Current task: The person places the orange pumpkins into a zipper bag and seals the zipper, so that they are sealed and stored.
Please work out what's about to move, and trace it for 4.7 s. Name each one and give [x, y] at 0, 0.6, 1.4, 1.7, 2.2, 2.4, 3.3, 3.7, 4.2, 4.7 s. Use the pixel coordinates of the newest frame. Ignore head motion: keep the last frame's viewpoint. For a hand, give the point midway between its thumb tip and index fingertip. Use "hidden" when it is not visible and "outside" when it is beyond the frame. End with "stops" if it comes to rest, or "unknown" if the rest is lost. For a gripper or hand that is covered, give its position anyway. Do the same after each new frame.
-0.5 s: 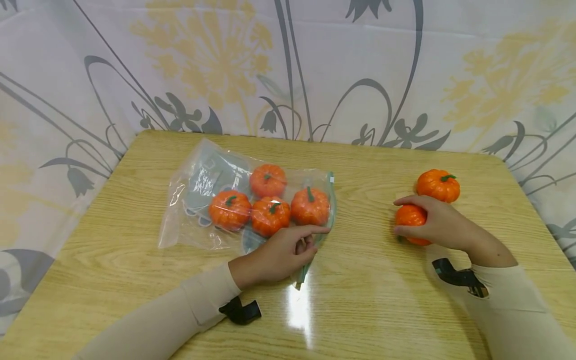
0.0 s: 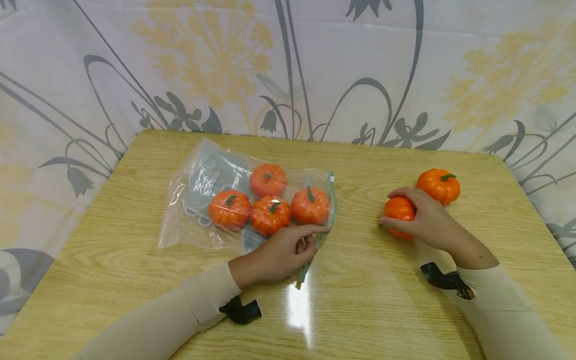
small orange pumpkin: [402, 217] [397, 215] [392, 220] [388, 221] [374, 219] [370, 220] [357, 226] [354, 228] [348, 229] [346, 226]
right hand: [386, 208] [384, 210] [381, 208] [377, 210] [368, 218] [367, 219] [363, 224] [360, 227] [354, 228] [351, 226]

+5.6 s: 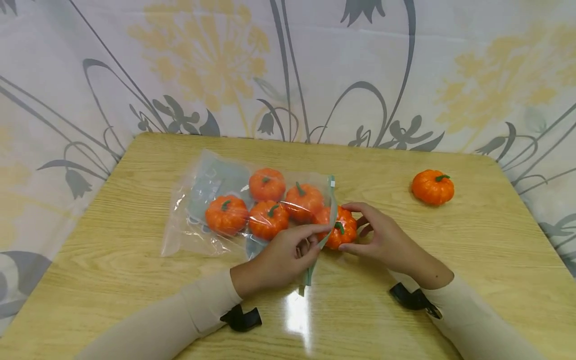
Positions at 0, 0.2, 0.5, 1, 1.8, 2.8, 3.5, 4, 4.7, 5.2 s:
small orange pumpkin: [336, 227] [335, 227] [334, 227] [334, 225] [329, 223] [324, 222] [319, 218] [315, 217] stops

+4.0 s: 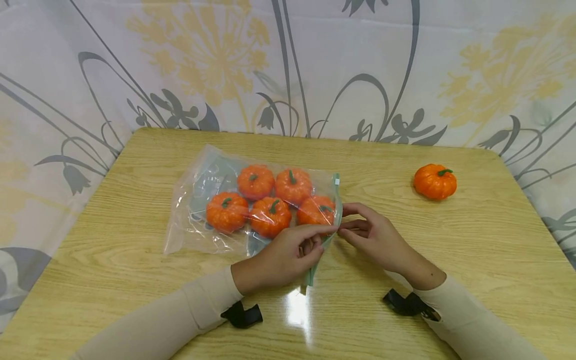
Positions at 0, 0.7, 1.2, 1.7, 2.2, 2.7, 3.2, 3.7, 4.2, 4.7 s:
right hand: [338, 220] [339, 220] [347, 216] [347, 217] [341, 223] [336, 227] [335, 230] [342, 222] [356, 209] [365, 202]

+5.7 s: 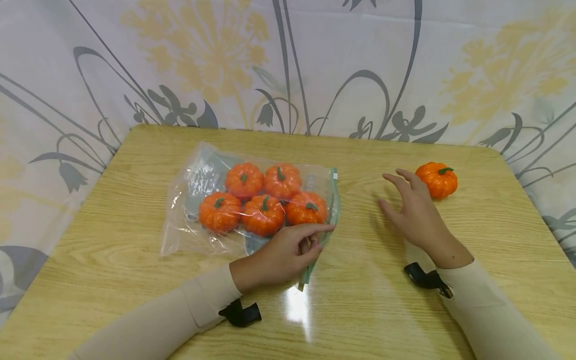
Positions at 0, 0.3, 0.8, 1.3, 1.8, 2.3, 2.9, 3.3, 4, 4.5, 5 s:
small orange pumpkin: [436, 180] [436, 180] [436, 180] [436, 180] [434, 180] [431, 181] [419, 185] [410, 187] [397, 191] [391, 194] [383, 197]
right hand: [382, 188] [386, 187] [399, 180] [421, 171] [427, 172] [426, 175] [419, 181] [410, 185] [395, 189] [388, 194] [379, 197]

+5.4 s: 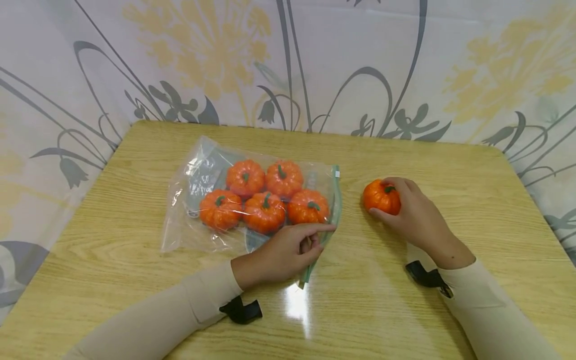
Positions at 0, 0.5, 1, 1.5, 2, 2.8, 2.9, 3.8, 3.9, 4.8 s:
small orange pumpkin: [383, 198] [374, 205] [369, 212] [367, 216] [363, 219] [359, 223] [359, 222] [353, 225] [352, 225] [347, 223]
right hand: [378, 197] [368, 204] [363, 209] [359, 213] [355, 217] [349, 222] [349, 222] [345, 224] stops

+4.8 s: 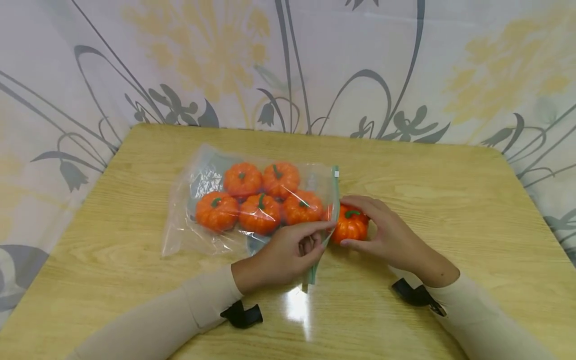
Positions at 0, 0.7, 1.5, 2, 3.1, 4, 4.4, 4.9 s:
small orange pumpkin: [347, 224] [342, 224] [339, 217] [335, 218] [327, 216] [322, 208] [316, 201] [313, 198]
left hand: [334, 234] [337, 239] stops

